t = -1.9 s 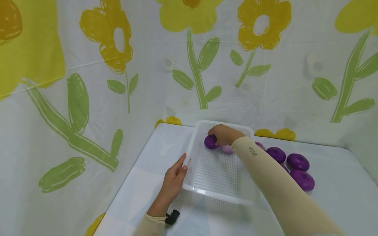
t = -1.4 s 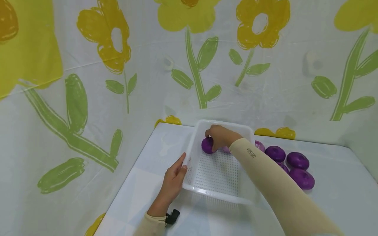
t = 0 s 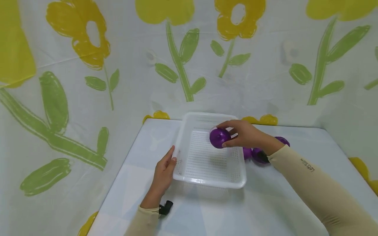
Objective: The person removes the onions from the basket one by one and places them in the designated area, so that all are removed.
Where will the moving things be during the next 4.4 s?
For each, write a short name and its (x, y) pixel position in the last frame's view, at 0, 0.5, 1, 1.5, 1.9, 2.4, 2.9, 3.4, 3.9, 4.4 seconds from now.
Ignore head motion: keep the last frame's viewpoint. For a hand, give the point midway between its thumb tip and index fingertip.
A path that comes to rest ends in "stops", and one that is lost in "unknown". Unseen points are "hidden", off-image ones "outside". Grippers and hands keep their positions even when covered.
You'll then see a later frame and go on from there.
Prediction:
dark purple onion: (220, 138) (251, 147) (261, 160) (253, 169) stops
right hand: (219, 138) (253, 146) (265, 160) (254, 169) (252, 171) (251, 171) (251, 171) (252, 171) (258, 168) (255, 159)

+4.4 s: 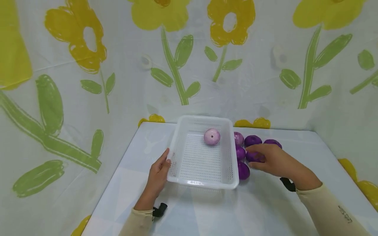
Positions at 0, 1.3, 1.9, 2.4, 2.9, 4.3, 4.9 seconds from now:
pale pink onion: (212, 137) (210, 138) (205, 142) (205, 141) (218, 141) (265, 169) (262, 174)
right hand: (247, 161) (207, 134) (202, 142) (202, 141) (216, 140) (267, 169) (263, 175)

